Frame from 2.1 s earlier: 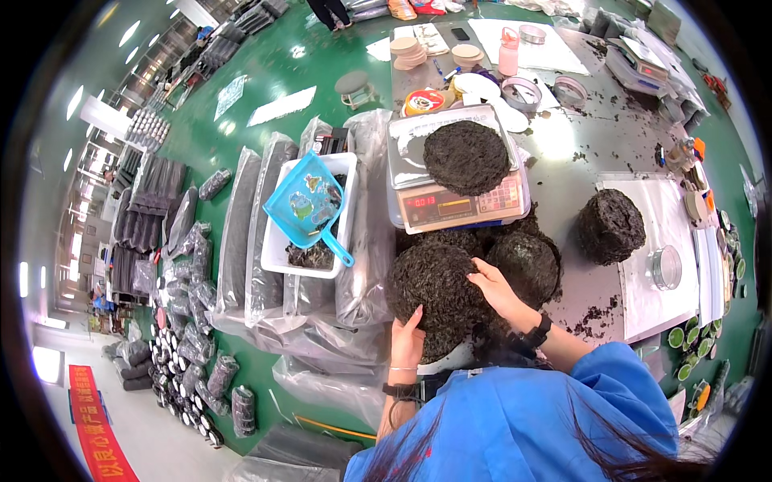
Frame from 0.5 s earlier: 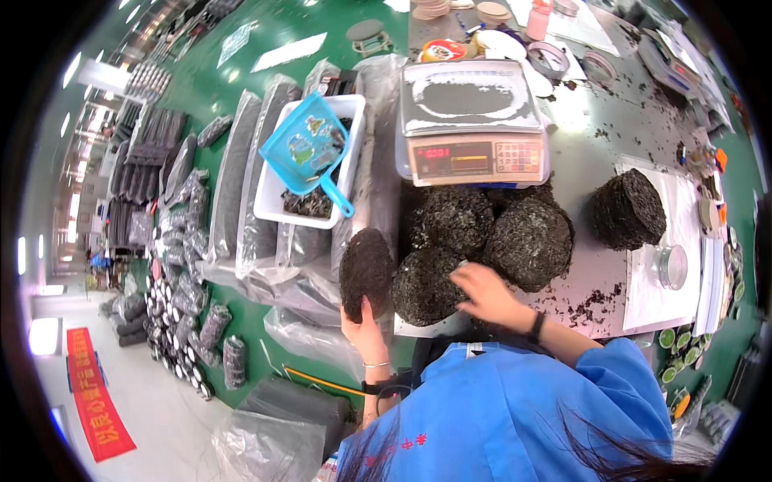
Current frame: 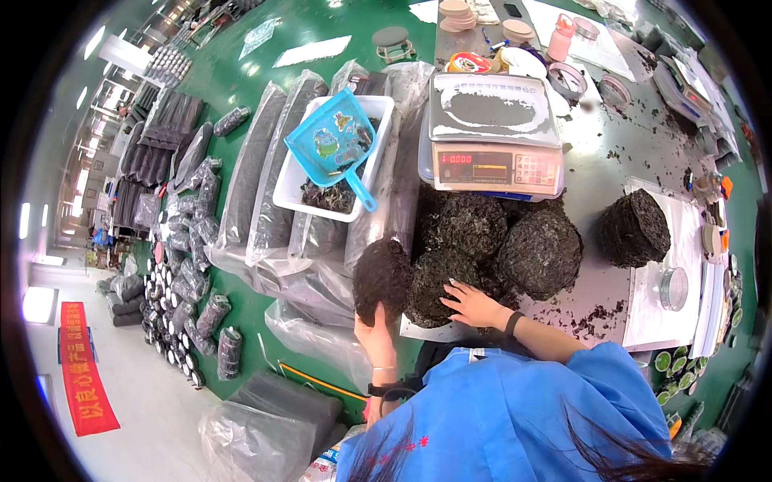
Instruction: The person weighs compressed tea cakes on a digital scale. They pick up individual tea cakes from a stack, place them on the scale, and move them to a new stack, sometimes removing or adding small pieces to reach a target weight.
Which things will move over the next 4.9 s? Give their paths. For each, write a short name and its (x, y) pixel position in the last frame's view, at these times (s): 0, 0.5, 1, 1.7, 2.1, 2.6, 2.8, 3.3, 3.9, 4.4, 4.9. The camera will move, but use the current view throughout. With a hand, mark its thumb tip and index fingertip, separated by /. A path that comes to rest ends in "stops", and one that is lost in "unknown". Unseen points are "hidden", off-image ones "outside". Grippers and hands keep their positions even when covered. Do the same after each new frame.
dark round tea cake: (381, 281) (384, 276) (388, 254) hidden hidden hidden hidden hidden hidden hidden hidden
dark round tea cake: (442, 286) (442, 288) (458, 244) (506, 126) (509, 126) (509, 126) (509, 126) (509, 126) (580, 123) (522, 193) (493, 218)
dark round tea cake: hidden hidden hidden (442, 293) (395, 261) (375, 271) (373, 266) (446, 238) (481, 121) (501, 115) (501, 115)
dark round tea cake: hidden hidden hidden hidden hidden (440, 284) (439, 264) hidden hidden hidden hidden
left hand: (380, 304)/(371, 296) (384, 299)/(373, 290) (398, 289)/(394, 279) (460, 332)/(467, 298) (375, 280)/(376, 273) (363, 292)/(362, 281) (366, 286)/(363, 276) (425, 256)/(420, 238) (455, 130)/(423, 130) (503, 207)/(507, 197) (487, 237)/(491, 229)
right hand: (453, 320)/(443, 299) (454, 312)/(448, 300) (507, 228)/(502, 231) (546, 148)/(555, 139) (461, 311)/(457, 289) (455, 310)/(450, 298) (471, 271)/(472, 265) (499, 224)/(504, 209) (594, 159)/(602, 148) (539, 220)/(564, 190) (519, 234)/(515, 218)

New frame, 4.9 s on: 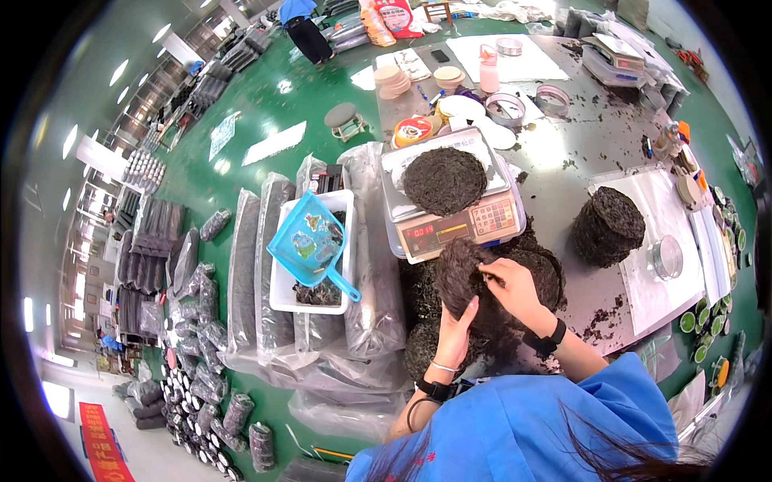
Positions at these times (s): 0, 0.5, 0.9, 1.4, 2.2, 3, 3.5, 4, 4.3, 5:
dark round tea cake: (463, 277) (469, 291) (425, 289) (396, 184) (440, 179) (440, 179) (450, 168) (625, 179) (621, 216) (623, 202)
dark round tea cake: (444, 181) (444, 181) (444, 181) (488, 167) (461, 271) (466, 287) (414, 243) (442, 188) stops
left hand: (461, 297)/(465, 286) (451, 304)/(459, 293) (404, 306)/(408, 291) (419, 224)/(403, 195) (464, 290)/(465, 277) (446, 299)/(447, 286) (388, 266)/(393, 251) (464, 224)/(460, 202) (520, 403)/(514, 404) outside
right hand: (491, 283)/(483, 270) (496, 255)/(491, 250) (485, 238)/(482, 221) (514, 201)/(502, 175) (482, 281)/(484, 267) (498, 243)/(489, 245) (470, 216)/(458, 188) (623, 225)/(624, 205) (631, 248)/(634, 222) (500, 231)/(488, 205)

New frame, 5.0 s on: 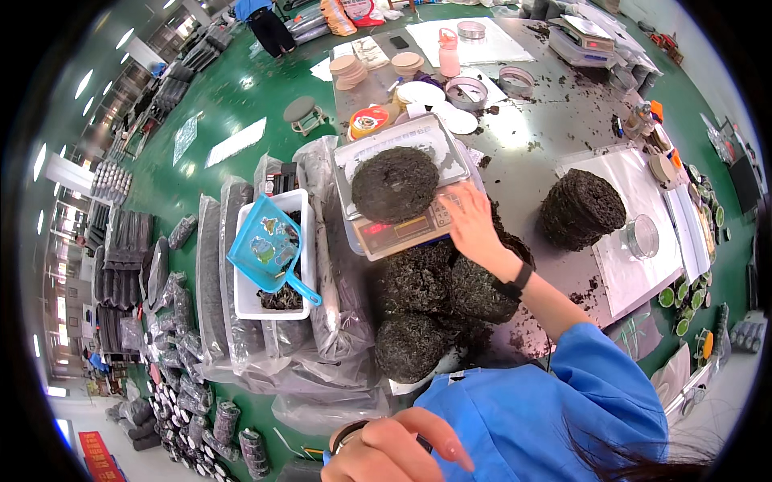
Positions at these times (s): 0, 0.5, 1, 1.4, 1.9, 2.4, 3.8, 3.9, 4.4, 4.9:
dark round tea cake: (394, 184) (399, 184) (597, 175) (590, 202) stops
dark round tea cake: hidden hidden (489, 277) (489, 277) (486, 272) (405, 262) (420, 171) stops
dark round tea cake: hidden hidden hidden hidden hidden hidden (486, 271) (486, 271) (492, 252) (477, 271)
left hand: outside (337, 417)/(323, 412) (465, 310)/(464, 293) (487, 323)/(496, 291) (503, 319)/(493, 276) (397, 284)/(393, 275) (461, 296)/(445, 292) (461, 296)/(446, 292) (465, 292)/(450, 289) (444, 291)/(454, 281)
right hand: (460, 222)/(445, 196) (430, 210)/(411, 188) (600, 217)/(601, 191) (583, 237)/(587, 213) (504, 289)/(513, 269) (493, 318)/(488, 288) (480, 288)/(482, 261) (482, 306)/(485, 275) (512, 271)/(511, 264) (517, 255)/(508, 252)

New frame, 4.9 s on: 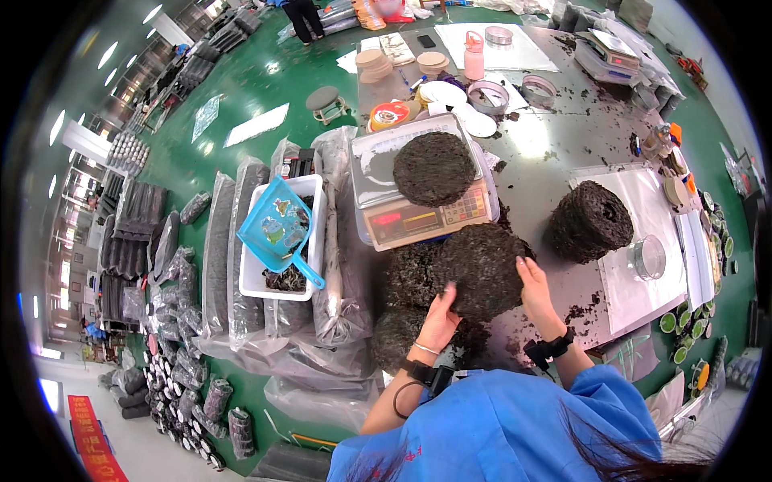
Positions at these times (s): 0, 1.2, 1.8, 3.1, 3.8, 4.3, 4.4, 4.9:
dark round tea cake: (434, 167) (434, 172) (434, 170) (599, 215) stops
dark round tea cake: (480, 271) (473, 272) (473, 272) (474, 277) (406, 275) (442, 265) (440, 255) (431, 165)
left hand: (445, 288)/(457, 279) (436, 195)/(411, 165) (427, 191)/(400, 162) (471, 317)/(481, 284) (394, 284)/(388, 276) (411, 283)/(415, 268) (418, 275)/(414, 257) (433, 232)/(421, 219)
right hand: (520, 260)/(513, 256) (435, 172)/(437, 169) (475, 166)/(466, 170) (613, 249)/(613, 224) (503, 286)/(517, 260) (469, 306)/(450, 287) (475, 304)/(459, 279) (508, 280)/(522, 259)

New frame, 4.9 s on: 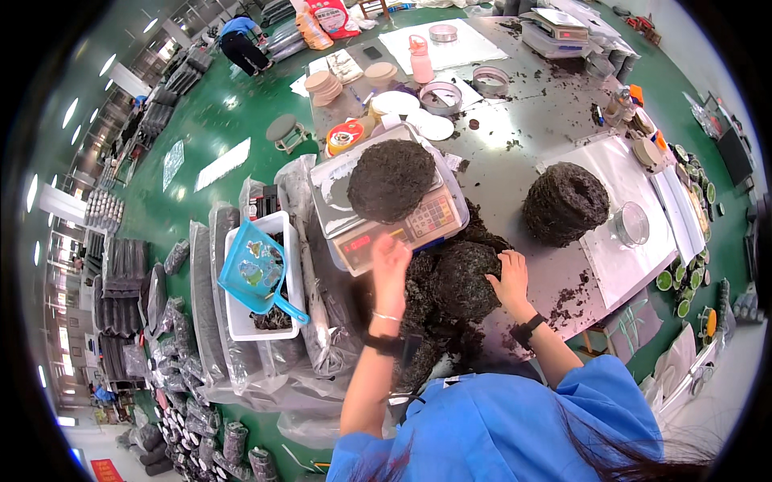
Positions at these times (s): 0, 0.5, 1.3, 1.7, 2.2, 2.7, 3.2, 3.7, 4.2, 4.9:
dark round tea cake: hidden hidden hidden hidden (432, 270) (388, 182) (382, 185) (382, 192) (382, 192) (486, 157)
dark round tea cake: (464, 280) (458, 279) (394, 307) (404, 301) (396, 297) (398, 300) (416, 239) (421, 235) (415, 327) (370, 198)
left hand: (404, 249)/(390, 237) (458, 307)/(443, 295) (374, 331)/(373, 319) (401, 321)/(397, 307) (385, 325)/(380, 307) (375, 313)/(372, 302) (408, 237)/(402, 223) (405, 234)/(404, 219) (393, 332)/(393, 322) (347, 218)/(349, 214)
right hand: (491, 278)/(501, 256) (471, 305)/(471, 291) (505, 270)/(506, 254) (422, 331)/(420, 315) (484, 253)/(476, 256) (431, 200)/(440, 183) (399, 178)/(407, 158) (465, 135)/(462, 136) (456, 243)/(457, 218) (518, 197)/(503, 167)

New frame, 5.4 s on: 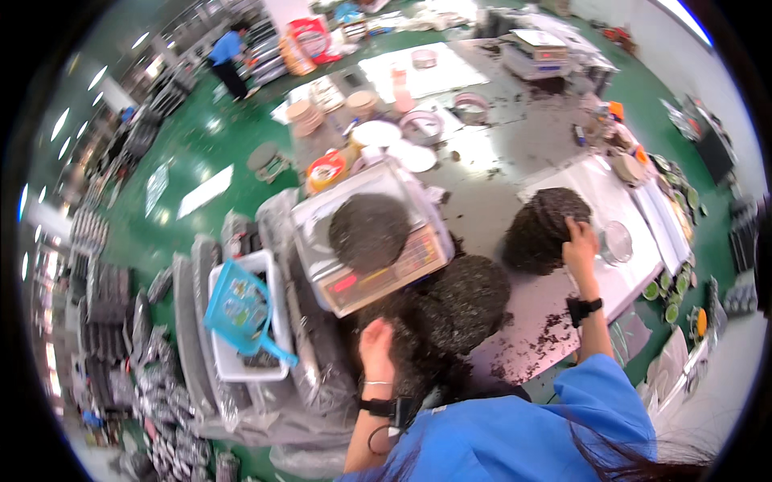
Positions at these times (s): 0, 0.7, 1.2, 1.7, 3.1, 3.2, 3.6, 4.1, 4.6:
dark round tea cake: (368, 231) (368, 231) (481, 235) (569, 310) stops
dark round tea cake: (464, 299) (464, 299) (464, 299) (464, 299) (454, 311) (438, 318) (400, 288) (380, 208) (380, 208)
dark round tea cake: hidden hidden hidden hidden hidden hidden hidden (455, 316) (431, 342)
left hand: (386, 329)/(379, 321) (399, 347)/(396, 347) (465, 348)/(441, 320) (440, 338)/(428, 312) (384, 337)/(367, 329) (401, 334)/(381, 324) (349, 328)/(332, 324) (401, 329)/(399, 307) (420, 337)/(421, 331)
right hand: (572, 245)/(571, 220) (415, 274)/(402, 242) (510, 271)/(499, 252) (545, 330)/(559, 308) (476, 309)/(475, 295) (461, 316)/(456, 303) (437, 278)/(429, 268) (448, 291)/(448, 279) (422, 327)/(420, 319)

